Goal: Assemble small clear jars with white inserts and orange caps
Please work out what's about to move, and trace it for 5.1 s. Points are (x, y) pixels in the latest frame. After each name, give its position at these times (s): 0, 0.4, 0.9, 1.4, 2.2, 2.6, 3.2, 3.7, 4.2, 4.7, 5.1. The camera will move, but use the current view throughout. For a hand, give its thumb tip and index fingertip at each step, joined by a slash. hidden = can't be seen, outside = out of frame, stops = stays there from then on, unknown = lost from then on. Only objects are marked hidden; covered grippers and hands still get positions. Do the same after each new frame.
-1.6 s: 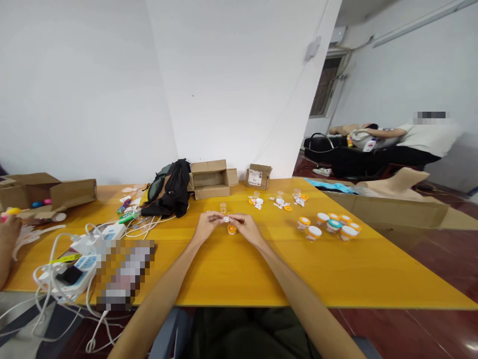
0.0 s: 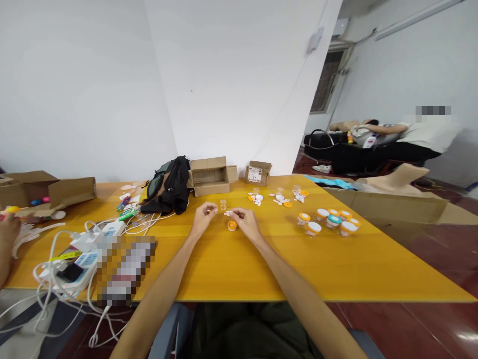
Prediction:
tiny white plastic piece: (210, 209) (215, 210) (220, 210) (224, 212) hidden hidden hidden hidden hidden hidden hidden
left hand: (217, 210)/(217, 209) (207, 215)/(213, 212) (220, 212)/(224, 210) (227, 213)/(231, 211) (228, 216)/(231, 210) (229, 216)/(230, 210) (228, 215)/(228, 215) stops

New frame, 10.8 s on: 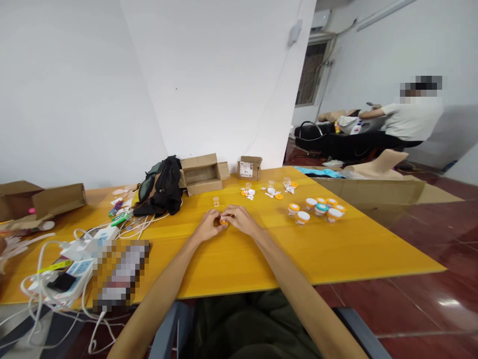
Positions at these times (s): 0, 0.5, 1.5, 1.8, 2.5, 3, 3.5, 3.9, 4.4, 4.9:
white plastic insert: (223, 217) (222, 218) (216, 208) (215, 208) (217, 209) (216, 208) (217, 209) (215, 211) (217, 212) (220, 213)
orange jar cap: (223, 222) (224, 222) (219, 211) (219, 211) (221, 211) (220, 210) (221, 211) (213, 214) stops
small clear jar: (216, 201) (216, 201) (216, 201) (216, 201) (216, 201) (216, 201) (216, 201) (216, 201) (223, 209) (223, 213)
left hand: (226, 225)/(222, 225) (226, 225)/(221, 225) (223, 213)/(222, 210) (223, 212)/(222, 209) (225, 215)/(224, 210) (224, 213)/(223, 209) (224, 215)/(223, 211) (216, 217)/(218, 214) (217, 219)/(216, 214) (222, 219)/(219, 211)
right hand: (221, 218)/(218, 221) (221, 218)/(218, 222) (221, 209)/(222, 210) (219, 209)/(221, 209) (220, 202)/(219, 216) (218, 203)/(218, 215) (221, 201)/(220, 219) (224, 205)/(217, 196) (224, 207)/(221, 205) (221, 214)/(221, 210)

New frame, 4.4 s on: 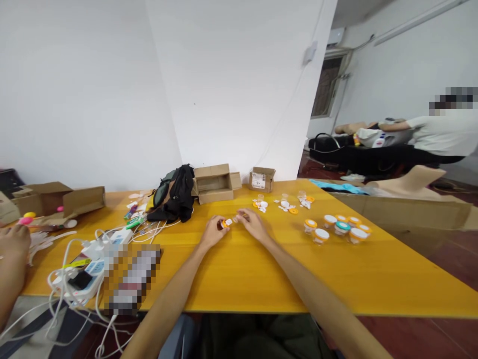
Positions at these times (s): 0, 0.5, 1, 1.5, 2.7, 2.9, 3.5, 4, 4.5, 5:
right hand: (236, 217)/(233, 214) (232, 225)/(233, 220) (231, 224)/(232, 222) (233, 227)/(233, 223) (231, 224)/(230, 226) (232, 222)/(232, 227) (233, 219)/(236, 230) stops

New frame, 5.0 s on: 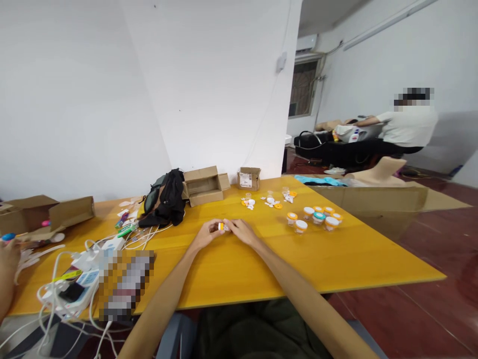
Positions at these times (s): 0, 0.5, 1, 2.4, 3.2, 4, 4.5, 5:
orange jar cap: (221, 226) (221, 227) (220, 226) (236, 223) (290, 214) (298, 213) stops
small clear jar: (226, 227) (224, 229) (224, 227) (236, 231) (289, 220) hidden hidden hidden
bunch of loose jar parts: (248, 202) (248, 202) (248, 202) (248, 202) (248, 202) (248, 202) (241, 202) (225, 218)
left hand: (226, 232)/(225, 224) (227, 233)/(226, 225) (226, 232)/(225, 224) (239, 232)/(238, 228) (304, 234)/(288, 208) (237, 226)/(230, 207) (233, 225)/(229, 212) (220, 214)/(222, 211)
right hand: (222, 221)/(226, 232) (221, 223)/(226, 230) (221, 223)/(226, 230) (307, 218)/(308, 205) (313, 205)/(309, 205) (247, 196)/(248, 184) (236, 203)/(237, 203) (225, 222)/(223, 219)

